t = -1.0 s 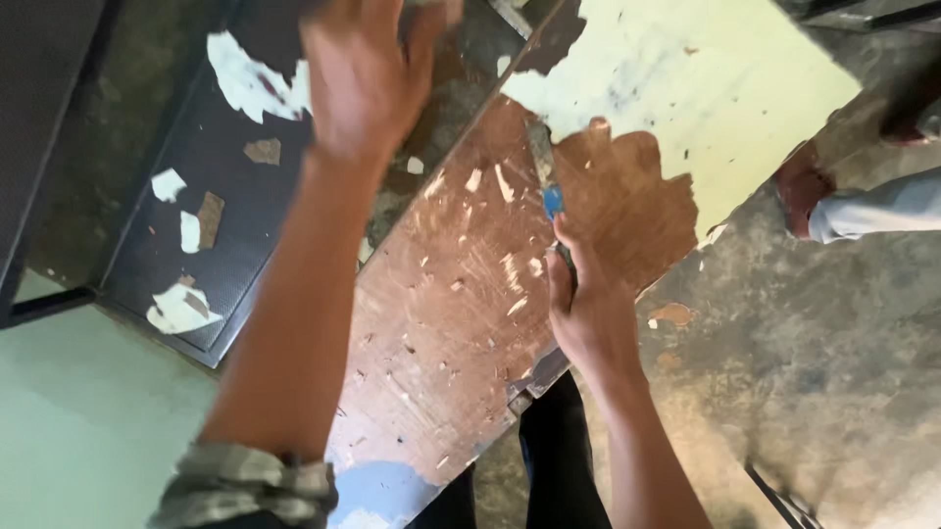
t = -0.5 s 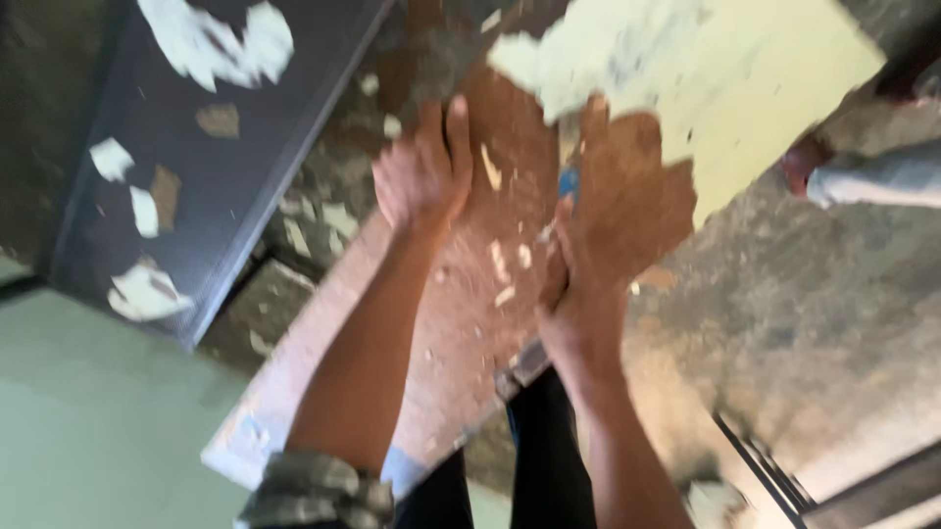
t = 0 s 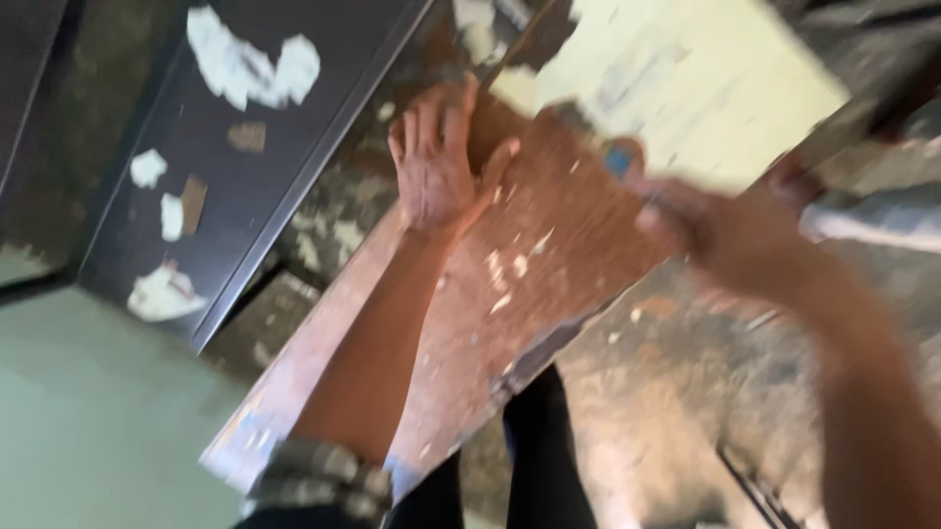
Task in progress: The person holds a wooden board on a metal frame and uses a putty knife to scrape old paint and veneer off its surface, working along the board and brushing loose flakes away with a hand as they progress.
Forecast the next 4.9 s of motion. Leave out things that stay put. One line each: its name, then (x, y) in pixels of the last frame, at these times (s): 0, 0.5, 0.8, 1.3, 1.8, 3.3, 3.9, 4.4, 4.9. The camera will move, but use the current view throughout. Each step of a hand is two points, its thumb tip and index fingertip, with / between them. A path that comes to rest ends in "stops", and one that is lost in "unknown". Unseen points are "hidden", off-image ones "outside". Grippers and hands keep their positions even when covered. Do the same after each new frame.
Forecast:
putty knife with blue band: (620, 162) (578, 211) (582, 143) (562, 209) (536, 198) (527, 178) (578, 207) (633, 266) (625, 288)
left hand: (519, 139)/(473, 80) (484, 119)/(448, 126) (476, 114)/(449, 121) (500, 131)/(459, 137) (472, 117)/(455, 123) (469, 113)/(462, 120) (497, 118)/(473, 90) (465, 56)/(427, 50) (511, 87)/(468, 59)
right hand: (652, 217)/(645, 185) (585, 282)/(590, 231) (591, 229)/(600, 180) (569, 275)/(573, 230) (520, 261)/(535, 217) (505, 244)/(515, 212) (546, 277)/(564, 241) (612, 329)/(623, 298) (619, 359)/(642, 320)

